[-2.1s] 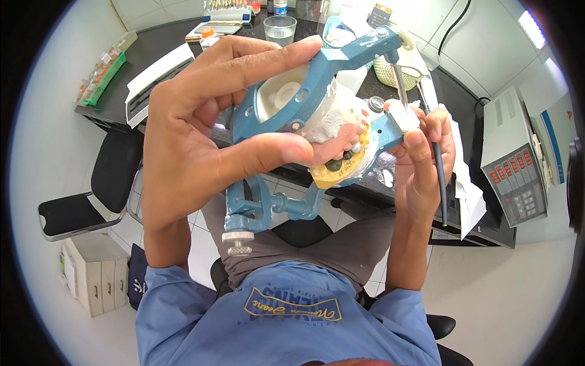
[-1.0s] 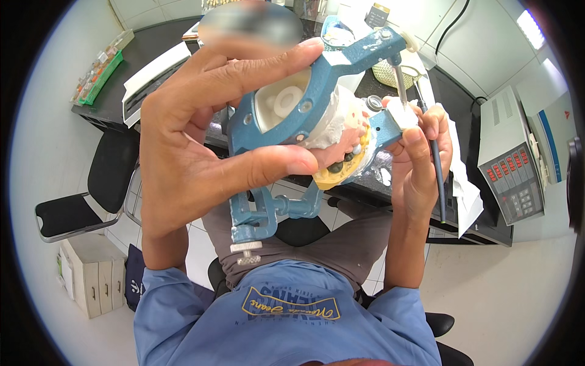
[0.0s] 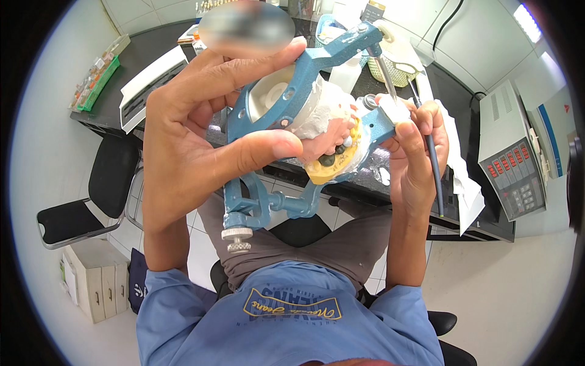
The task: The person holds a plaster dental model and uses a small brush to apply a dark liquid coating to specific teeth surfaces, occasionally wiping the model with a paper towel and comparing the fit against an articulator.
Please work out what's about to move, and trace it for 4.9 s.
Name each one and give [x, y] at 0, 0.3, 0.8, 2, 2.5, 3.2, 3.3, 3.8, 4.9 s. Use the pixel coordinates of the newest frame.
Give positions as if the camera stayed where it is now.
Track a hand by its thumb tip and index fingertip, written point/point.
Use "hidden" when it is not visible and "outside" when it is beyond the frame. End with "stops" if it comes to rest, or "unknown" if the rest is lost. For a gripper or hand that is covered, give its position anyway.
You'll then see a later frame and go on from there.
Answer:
blue dental articulator with pink upper cast: [292, 133] [289, 130] [271, 141] [274, 142] [254, 137] [216, 103] [218, 103] [210, 94] [217, 96]
yellow plaster dental model: [338, 157] [335, 154] [319, 147] [319, 146] [315, 134] [262, 112] stops
small black brush: [432, 151] [430, 148] [419, 151] [421, 151] [413, 149] [328, 123] [325, 122] [317, 113] [291, 111]
left hand: [312, 155]/[279, 47] [306, 143]/[277, 47] [271, 99]/[282, 59] [275, 99]/[283, 59] [241, 71]/[236, 29] [160, 86]/[163, 63] [161, 87]/[162, 65] [173, 94]/[173, 67] [177, 100]/[167, 89]
right hand: [401, 122]/[422, 127] [397, 120]/[419, 125] [388, 124]/[411, 133] [389, 122]/[411, 133] [379, 131]/[406, 136] [308, 128]/[320, 115] [307, 127]/[317, 114] [294, 132]/[300, 103] [262, 130]/[286, 99]

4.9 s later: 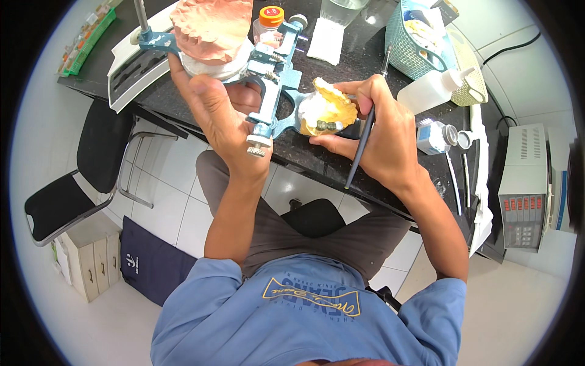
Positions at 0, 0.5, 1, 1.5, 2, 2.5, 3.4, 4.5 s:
yellow plaster dental model: [329, 110] [347, 109] [373, 164] [371, 185] [330, 192] [316, 188] [342, 178] [341, 185]
small black brush: [369, 124] [390, 130] [428, 178] [436, 235] outside [423, 25] [414, 217] [403, 221]
left hand: [205, 84]/[180, 54] [196, 74]/[200, 44] [339, 245]/[286, 134] [366, 223]/[362, 156] [338, 224]/[301, 153] [329, 223]/[295, 158] [363, 214]/[319, 149] [368, 220]/[309, 145]
right hand: [321, 135]/[368, 106] [338, 137]/[390, 108] [363, 198]/[429, 167] [396, 238]/[450, 195] outside [379, 14]/[379, 16] [389, 203]/[407, 192] [374, 212]/[397, 201]

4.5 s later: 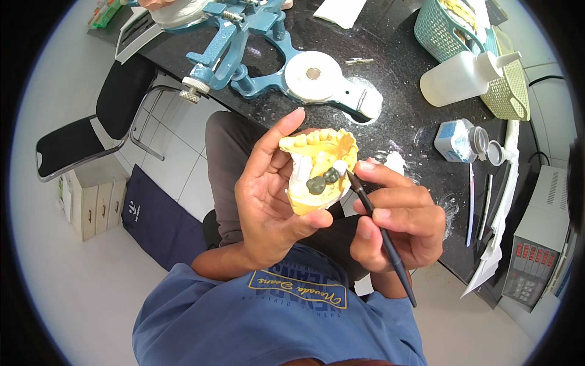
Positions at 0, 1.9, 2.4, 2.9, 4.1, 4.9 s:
right hand: [348, 212]/[380, 207] [344, 218]/[382, 211] [344, 218]/[383, 214] [343, 216]/[378, 212] [345, 219]/[378, 212] [359, 219]/[383, 209]

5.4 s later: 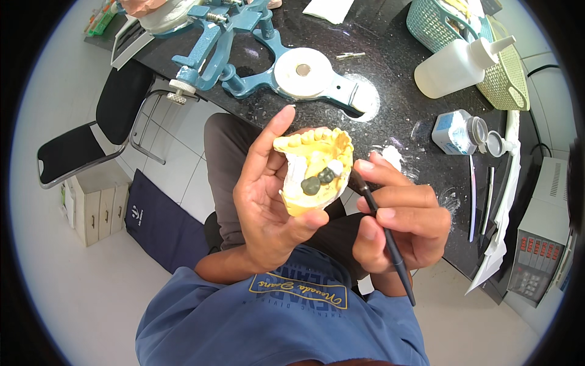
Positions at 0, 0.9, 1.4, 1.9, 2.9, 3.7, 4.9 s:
small black brush: [386, 234] [373, 233] [372, 234] [387, 229] [371, 238] stops
left hand: [324, 221]/[281, 112] [311, 212]/[291, 118] [316, 213]/[291, 116] [313, 211]/[291, 117] [307, 214]/[282, 108] unknown
right hand: [350, 213]/[383, 206] [335, 213]/[369, 205] [345, 214]/[367, 207] [341, 219]/[377, 210] [332, 224]/[363, 217] [330, 223]/[355, 221] [343, 225]/[367, 215]

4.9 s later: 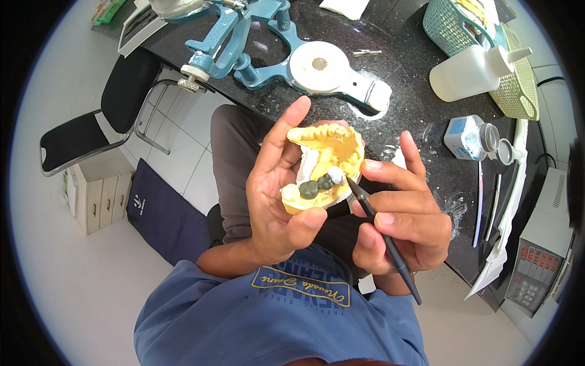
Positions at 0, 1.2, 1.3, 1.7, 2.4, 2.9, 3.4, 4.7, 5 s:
right hand: [355, 225]/[381, 216] [352, 226]/[379, 216] [354, 227]/[382, 217] [342, 219]/[363, 224] [342, 217]/[364, 222] [354, 218]/[374, 215] [354, 219]/[374, 215] [357, 218]/[386, 209] [355, 219]/[381, 210]

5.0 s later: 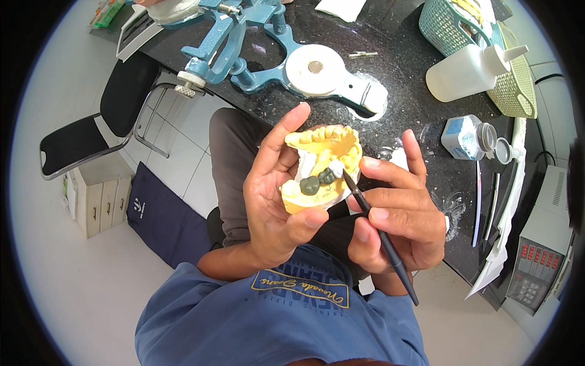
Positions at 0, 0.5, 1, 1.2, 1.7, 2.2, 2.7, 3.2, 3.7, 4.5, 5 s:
right hand: [352, 221]/[378, 212] [342, 211]/[373, 211] [354, 215]/[373, 210] [350, 214]/[374, 209] [353, 215]/[378, 208] [353, 216]/[381, 207] [347, 211]/[378, 210] [352, 217]/[376, 209] [353, 215]/[382, 208] [352, 221]/[394, 220] [343, 216]/[386, 218]

